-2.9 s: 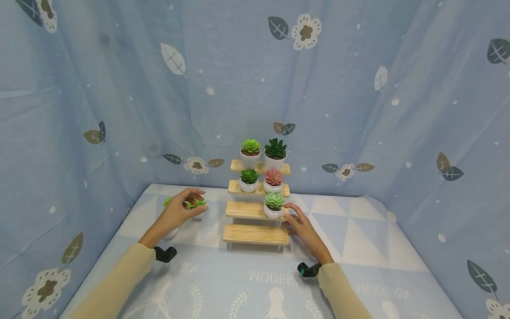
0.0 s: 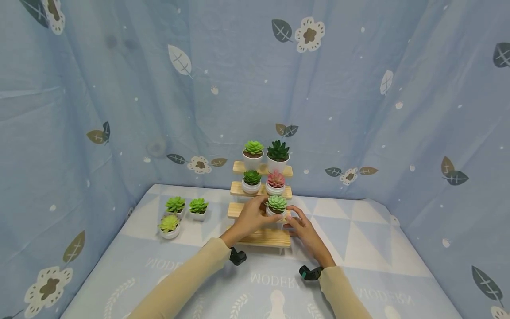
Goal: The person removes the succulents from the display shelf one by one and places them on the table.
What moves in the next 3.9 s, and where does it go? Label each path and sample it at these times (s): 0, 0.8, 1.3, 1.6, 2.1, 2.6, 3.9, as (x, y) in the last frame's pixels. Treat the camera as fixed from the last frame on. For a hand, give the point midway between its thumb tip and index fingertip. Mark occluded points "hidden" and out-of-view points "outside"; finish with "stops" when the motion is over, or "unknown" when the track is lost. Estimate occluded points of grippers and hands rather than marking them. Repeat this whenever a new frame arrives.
pale mint succulent in white pot: (277, 207) (269, 208) (253, 205) (245, 205) (230, 206) (215, 208) (190, 216)
left hand: (275, 208) (267, 206) (253, 206) (244, 206) (230, 206) (213, 208) (188, 215)

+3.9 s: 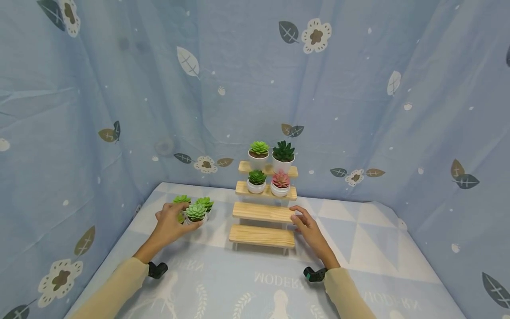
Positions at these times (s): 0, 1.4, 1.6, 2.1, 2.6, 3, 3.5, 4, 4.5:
left hand: (194, 213) (198, 221) (197, 221) (197, 218) (209, 204) (225, 195) (238, 188) (250, 182) (256, 180)

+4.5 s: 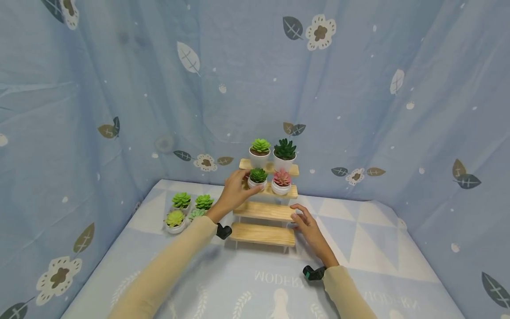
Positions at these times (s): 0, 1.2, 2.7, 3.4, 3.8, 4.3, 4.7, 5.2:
small dark green succulent in white pot: (257, 179) (256, 180) (230, 190) (212, 198) (199, 205) (182, 213) (171, 222) (163, 228)
left hand: (257, 178) (258, 180) (231, 191) (211, 198) (199, 204) (181, 212) (170, 220) (163, 226)

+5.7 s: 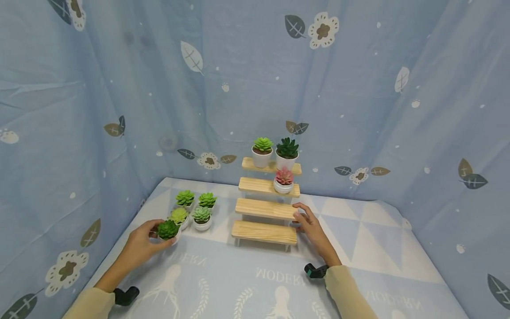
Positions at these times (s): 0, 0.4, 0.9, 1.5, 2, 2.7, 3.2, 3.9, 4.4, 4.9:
left hand: (168, 231) (168, 236) (169, 237) (169, 235) (177, 212) (216, 194) (236, 188) (255, 184) (268, 180) (279, 182)

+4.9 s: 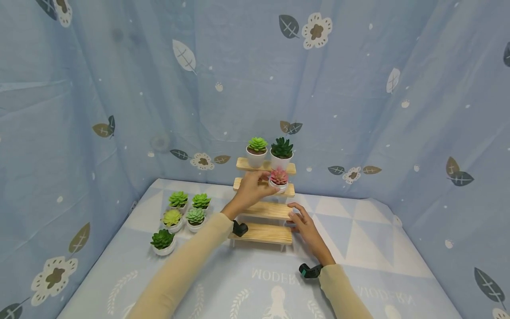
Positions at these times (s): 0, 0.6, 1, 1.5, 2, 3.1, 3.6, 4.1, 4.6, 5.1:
pink succulent in white pot: (278, 180) (278, 180) (279, 181) (275, 180) (267, 181) (242, 188) (228, 193) (215, 201) (203, 210) (197, 219)
left hand: (274, 182) (279, 184) (280, 185) (275, 180) (268, 180) (243, 189) (228, 193) (216, 201) (204, 210) (197, 220)

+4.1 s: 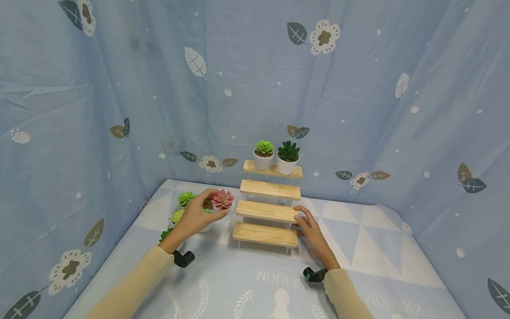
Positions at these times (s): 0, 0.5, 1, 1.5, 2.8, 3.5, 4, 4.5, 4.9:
pink succulent in white pot: (222, 201) (210, 210) (204, 219) (201, 228) (201, 240) stops
left hand: (223, 202) (211, 210) (204, 219) (200, 230) (201, 241) (198, 242) (199, 223) (216, 199) (229, 189)

